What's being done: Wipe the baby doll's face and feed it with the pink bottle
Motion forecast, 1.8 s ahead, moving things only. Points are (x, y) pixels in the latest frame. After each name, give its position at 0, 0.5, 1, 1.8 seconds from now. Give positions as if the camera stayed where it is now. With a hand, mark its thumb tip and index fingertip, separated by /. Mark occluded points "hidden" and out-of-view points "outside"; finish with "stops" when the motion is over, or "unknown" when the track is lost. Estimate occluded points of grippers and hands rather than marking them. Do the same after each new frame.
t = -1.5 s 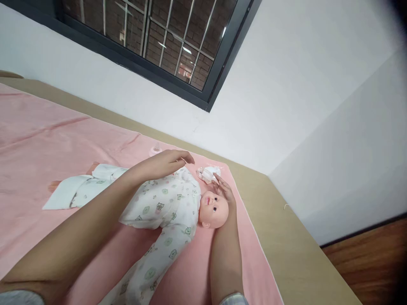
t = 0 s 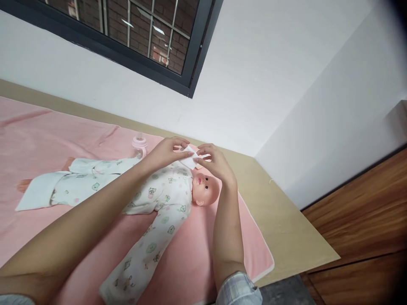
white tissue: (189, 157) (187, 160) (189, 178) (191, 177)
left hand: (195, 154)/(185, 154) (194, 163)/(194, 155) (197, 178)/(194, 178) (196, 180)/(196, 181)
right hand: (193, 158)/(196, 156) (196, 155)/(195, 156) (204, 165)/(202, 165) (197, 182)/(198, 175)

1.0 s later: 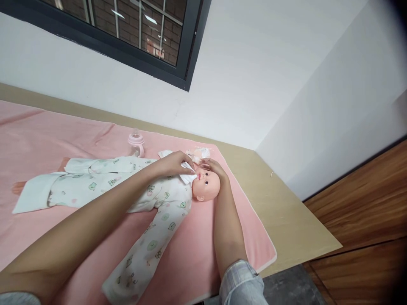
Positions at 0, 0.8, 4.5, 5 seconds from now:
right hand: (204, 160)/(202, 160) (197, 177)/(198, 170) unknown

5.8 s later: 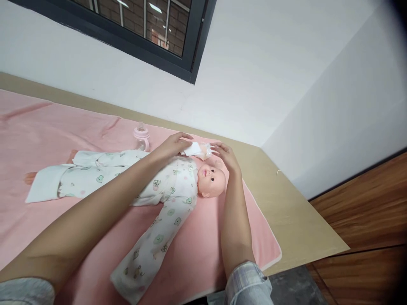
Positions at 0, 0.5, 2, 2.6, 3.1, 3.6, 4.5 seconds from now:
pink baby bottle: (141, 137) (141, 137) (141, 137) (141, 137) (140, 137) (142, 132) (194, 140)
white tissue: (193, 150) (190, 147) (214, 141) (207, 148) (207, 148) (207, 148) hidden
clear bottle cap: (218, 162) (218, 162) (218, 162) (218, 162) (218, 163) (217, 158) (212, 131)
left hand: (192, 144)/(193, 140) (191, 134)/(189, 140) (153, 118)/(150, 106) (134, 132)/(129, 113) (143, 146)/(142, 129) (148, 135)/(139, 120) (195, 150)/(197, 130)
right hand: (214, 147)/(210, 147) (197, 157)/(186, 148) (216, 139)/(213, 137) (218, 148)/(216, 146) (215, 165)/(226, 156) unknown

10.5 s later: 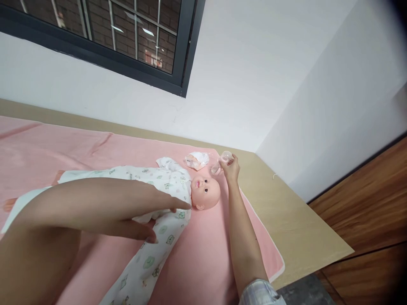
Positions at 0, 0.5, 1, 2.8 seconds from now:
pink baby bottle: (220, 164) (201, 152) (184, 154) (127, 155)
clear bottle cap: (226, 157) (214, 141) (193, 146) (217, 173)
right hand: (220, 161)/(232, 154) (201, 151)/(216, 134) (180, 159)/(196, 136) (217, 171)/(222, 167)

